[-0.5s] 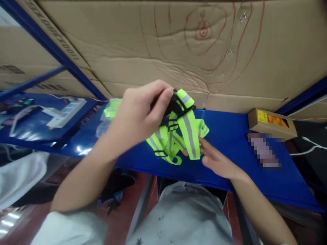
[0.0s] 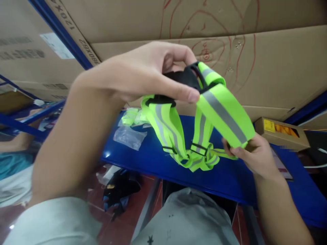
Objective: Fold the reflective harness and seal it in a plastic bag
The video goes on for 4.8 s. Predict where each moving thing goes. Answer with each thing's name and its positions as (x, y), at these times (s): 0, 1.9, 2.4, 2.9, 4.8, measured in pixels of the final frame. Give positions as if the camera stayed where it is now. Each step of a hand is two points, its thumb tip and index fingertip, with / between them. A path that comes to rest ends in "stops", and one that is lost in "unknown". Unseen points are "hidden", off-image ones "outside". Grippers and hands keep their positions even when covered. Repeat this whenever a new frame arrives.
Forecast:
neon green reflective harness: (197, 122) (183, 84) (181, 88) (183, 104) (191, 111)
right hand: (228, 151)/(228, 131) (200, 135)/(200, 126) (178, 144)/(178, 146) (179, 163)/(173, 152) (257, 143)/(247, 154)

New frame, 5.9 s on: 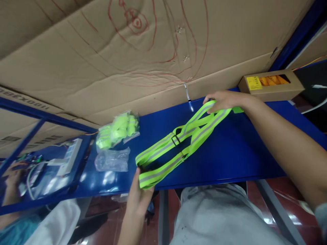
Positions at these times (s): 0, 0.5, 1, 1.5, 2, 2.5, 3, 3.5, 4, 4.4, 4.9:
neon green reflective harness: (185, 140) (183, 145) (184, 141) (187, 145) (188, 145) (191, 147) (199, 147) (199, 148) (198, 147) (199, 149) (201, 148)
left hand: (145, 168)/(145, 166) (142, 175)/(125, 167) (167, 181)/(163, 170) (189, 200)/(184, 176) (197, 194)/(194, 184) (201, 204)/(198, 187) (193, 107)/(192, 107) (191, 98)/(186, 98) (198, 102)/(192, 96) (192, 106)/(195, 103) (189, 109)/(194, 103)
right hand: (206, 115)/(204, 106) (197, 132)/(190, 125) (202, 123)/(195, 121) (188, 142)/(180, 134) (192, 111)/(187, 106) (194, 102)/(194, 98) (204, 98)/(207, 92) (200, 106)/(198, 92) (194, 86)/(193, 93) (205, 102)/(202, 99) (214, 77)/(214, 72)

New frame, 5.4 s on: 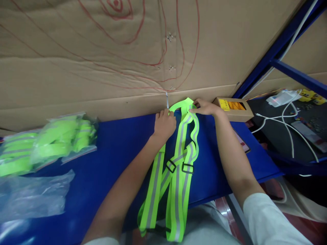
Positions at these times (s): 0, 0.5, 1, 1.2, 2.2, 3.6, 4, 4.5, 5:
neon green reflective harness: (178, 165) (178, 166) (179, 162) (179, 160) (184, 157) (188, 159) (188, 156) stops
left hand: (175, 118)/(174, 116) (187, 121)/(184, 114) (181, 122)/(179, 113) (169, 131)/(170, 121) (184, 237)/(178, 201) (176, 224)/(189, 209) (191, 214)/(186, 199) (189, 205)/(184, 191) (192, 220)/(189, 199)

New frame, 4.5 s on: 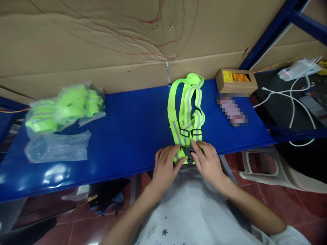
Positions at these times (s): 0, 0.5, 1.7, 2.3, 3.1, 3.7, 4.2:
neon green reflective harness: (186, 121) (186, 121) (182, 119) (181, 118) (178, 121) stops
left hand: (184, 159)/(180, 149) (185, 170)/(184, 155) (176, 152)/(180, 143) (166, 134)/(168, 137) (188, 127)/(191, 125) (186, 124)/(188, 123) (184, 120)/(188, 121)
right hand: (193, 154)/(190, 141) (196, 164)/(193, 152) (193, 158)/(191, 147) (192, 154)/(188, 149) (190, 156)/(185, 151) (176, 165)/(174, 152) (172, 168)/(171, 151)

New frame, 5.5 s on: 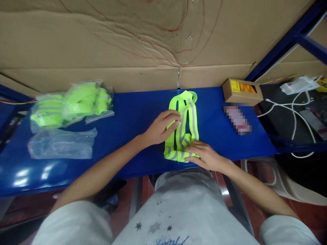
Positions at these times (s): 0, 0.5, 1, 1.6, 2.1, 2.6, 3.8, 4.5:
neon green reflective harness: (182, 129) (182, 136) (182, 136) (181, 135) (181, 133) (182, 133) (191, 133) (186, 131)
left hand: (178, 125)/(183, 124) (172, 172)/(174, 161) (174, 176)/(175, 170) (179, 173)/(178, 168) (181, 173)/(180, 167) (178, 174)/(171, 152) (176, 150)/(178, 146) (175, 153)/(176, 150)
right hand: (186, 160)/(184, 155) (188, 175)/(183, 167) (201, 178)/(191, 169) (205, 179)/(194, 166) (196, 174)/(189, 168) (196, 171)/(188, 168) (192, 143)/(197, 137) (193, 146)/(191, 141)

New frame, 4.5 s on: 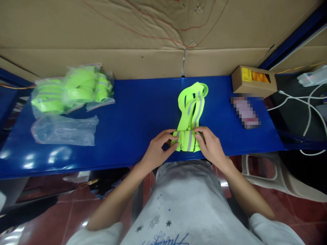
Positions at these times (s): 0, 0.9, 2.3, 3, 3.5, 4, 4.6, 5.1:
neon green reflective harness: (189, 122) (191, 124) (193, 124) (194, 118) (192, 134) (191, 142) (189, 136) (185, 140)
left hand: (177, 144)/(178, 141) (183, 150)/(185, 140) (184, 152)/(190, 134) (187, 120)/(186, 119) (189, 160)/(188, 140) (186, 156)/(183, 147) (181, 140)/(183, 137) (184, 126)/(185, 119)
right hand: (196, 138)/(194, 132) (199, 150)/(196, 140) (199, 147)/(194, 140) (198, 126)/(196, 120) (203, 145)/(200, 140) (203, 154)/(199, 148) (195, 143)/(194, 134) (200, 152)/(194, 151)

